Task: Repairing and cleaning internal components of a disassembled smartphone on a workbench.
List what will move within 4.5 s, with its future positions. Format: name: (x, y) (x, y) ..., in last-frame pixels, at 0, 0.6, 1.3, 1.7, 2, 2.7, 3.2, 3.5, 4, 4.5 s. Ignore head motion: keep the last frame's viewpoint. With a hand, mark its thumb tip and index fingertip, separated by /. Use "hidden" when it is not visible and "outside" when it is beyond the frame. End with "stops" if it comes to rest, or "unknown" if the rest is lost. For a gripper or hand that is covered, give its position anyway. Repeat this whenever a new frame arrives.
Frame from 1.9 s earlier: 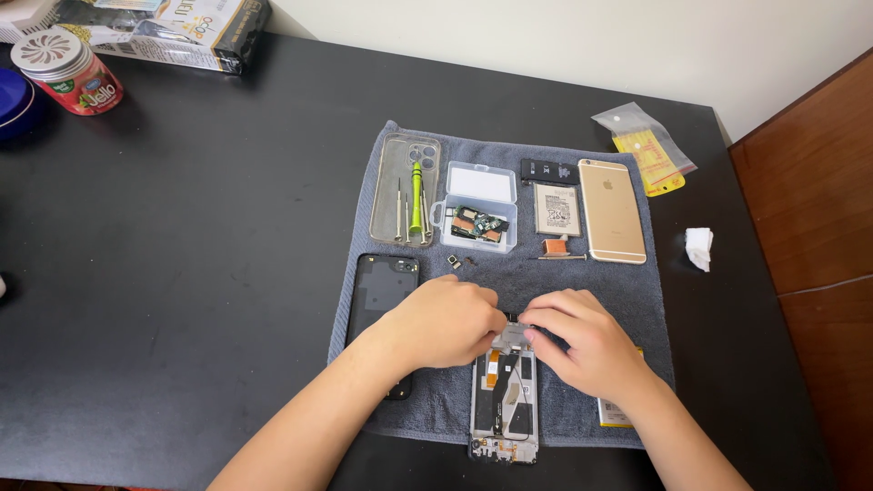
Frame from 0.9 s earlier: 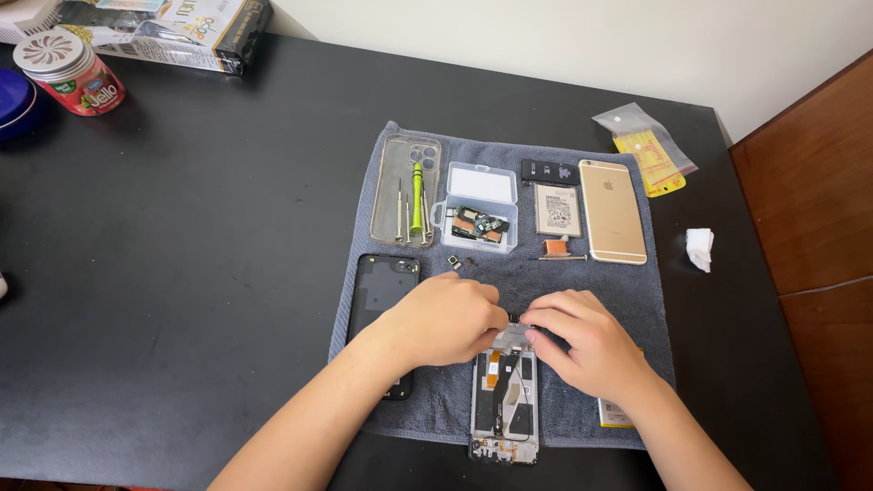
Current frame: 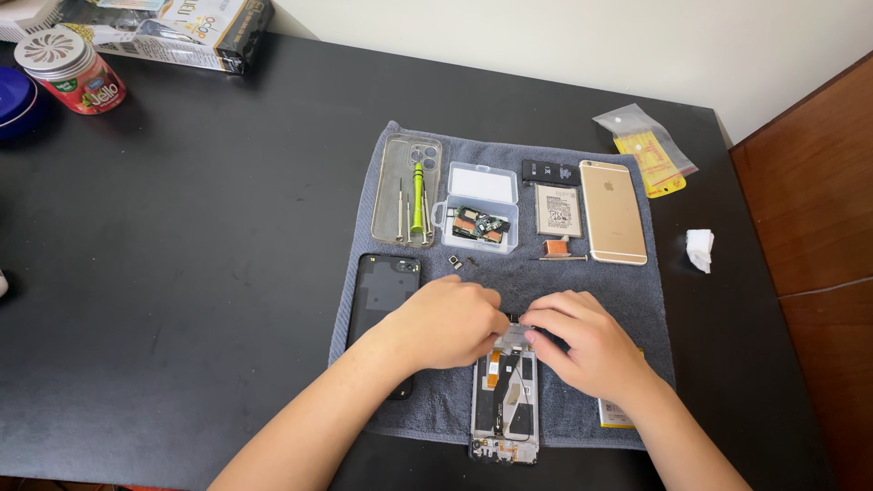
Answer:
folded white cleaning wipe: hidden hidden (535, 322) (541, 330) (543, 339) (540, 321) (540, 327) (546, 327) (532, 321) (513, 333)
left hand: (487, 335)/(486, 340) (496, 334)/(500, 336) (512, 322)/(520, 319) (515, 316)/(518, 312) (530, 328)/(528, 327) (531, 336)/(541, 323) (525, 330)/(543, 312) (531, 326)/(528, 319) (513, 322)/(514, 314) (477, 303)/(473, 303)
right hand: (531, 330)/(522, 327) (531, 330)/(522, 333) (529, 332)/(530, 309) (532, 335)/(541, 335) (529, 339)/(537, 340) (546, 331)/(555, 331) (549, 325)/(548, 319) (542, 335)/(538, 322) (536, 326)/(530, 324) (525, 338)/(517, 340)

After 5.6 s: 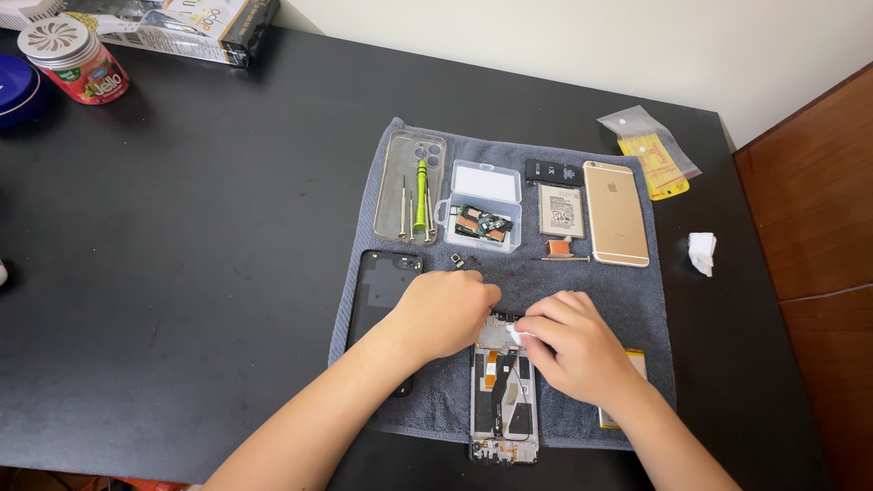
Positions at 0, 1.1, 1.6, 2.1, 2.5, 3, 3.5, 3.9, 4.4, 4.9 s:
folded white cleaning wipe: (516, 334) (540, 413) (532, 418) (536, 421) (523, 419) (512, 421) (501, 418) (503, 420) (499, 424) (494, 435)
opened phone chassis: (505, 387) (496, 360) stops
left hand: (481, 305)/(473, 311) (447, 294)/(456, 289) stops
right hand: (523, 332)/(520, 336) (534, 406)/(537, 418) (528, 411)/(530, 423) (532, 415)/(533, 429) (524, 409)/(530, 423) (510, 411)/(520, 424) (503, 411)/(511, 419) (504, 415)/(518, 422) (501, 418)/(514, 428) (497, 428)/(512, 438)

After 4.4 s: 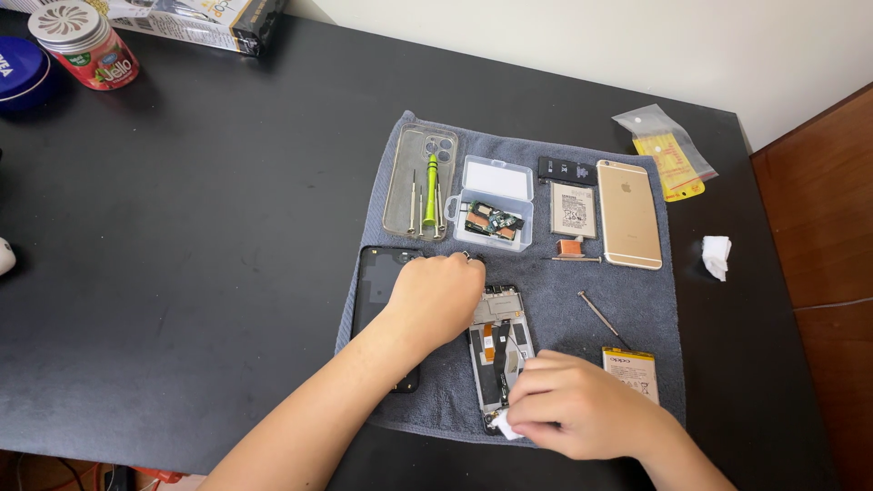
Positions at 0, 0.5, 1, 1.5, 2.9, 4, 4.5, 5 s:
folded white cleaning wipe: (506, 426) (501, 436) (504, 438) (550, 338) (558, 296) (550, 300) (574, 301) (569, 316)
small dark circuit board: (501, 218) (501, 218) (501, 218) (501, 218) (501, 218) hidden (523, 219) (545, 304)
left hand: (457, 289)/(464, 286) (456, 289)/(464, 286) (457, 290)/(464, 288) (454, 290)/(466, 288) (480, 245)/(475, 241) (494, 220)/(487, 216) (513, 225)/(513, 216) (536, 313)/(542, 299)
right hand: (508, 419)/(521, 429) (505, 429)/(520, 440) (506, 432)/(519, 442) (557, 344)/(558, 343) (558, 312)/(562, 281) (550, 312)/(548, 297) (565, 307)/(563, 301) (566, 322)/(568, 317)

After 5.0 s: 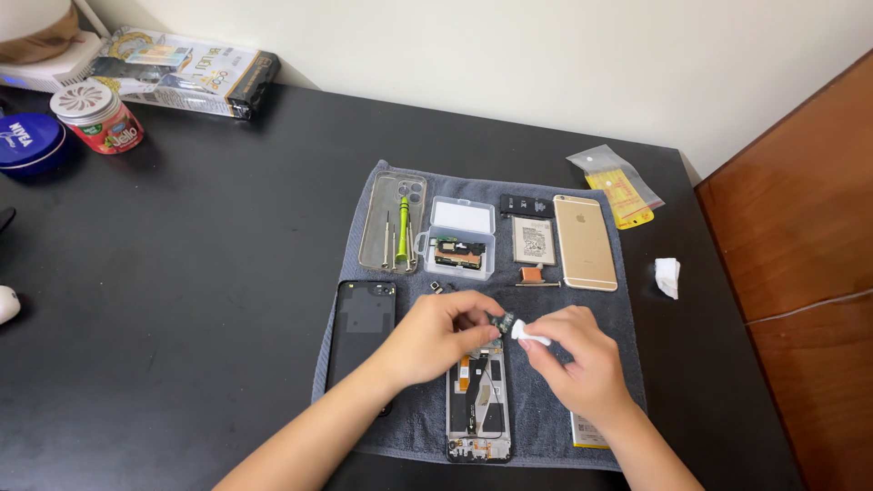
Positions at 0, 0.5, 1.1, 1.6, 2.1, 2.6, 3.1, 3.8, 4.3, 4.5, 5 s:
folded white cleaning wipe: (527, 334) (518, 343) (528, 346) (556, 338) (549, 334) (530, 358) (531, 359) (530, 362) (531, 361) (529, 361) (533, 353)
small dark circuit board: (505, 325) (510, 334) (513, 349) (512, 348) (512, 346) (517, 348) stops
left hand: (497, 333)/(502, 320) (502, 343)/(509, 337) (514, 367)/(516, 345) (516, 368)/(511, 341) (515, 365)/(513, 338) (515, 369)/(516, 340) (516, 370)/(516, 342) stops
right hand: (525, 340)/(525, 335) (516, 349)/(516, 347) (525, 358)/(527, 349) (554, 346)/(568, 351) (545, 346)/(551, 325) (528, 366)/(537, 360) (531, 362)/(544, 367) (530, 366)/(542, 370) (530, 363)/(544, 369) (527, 365)/(540, 368) (531, 356)/(543, 359)

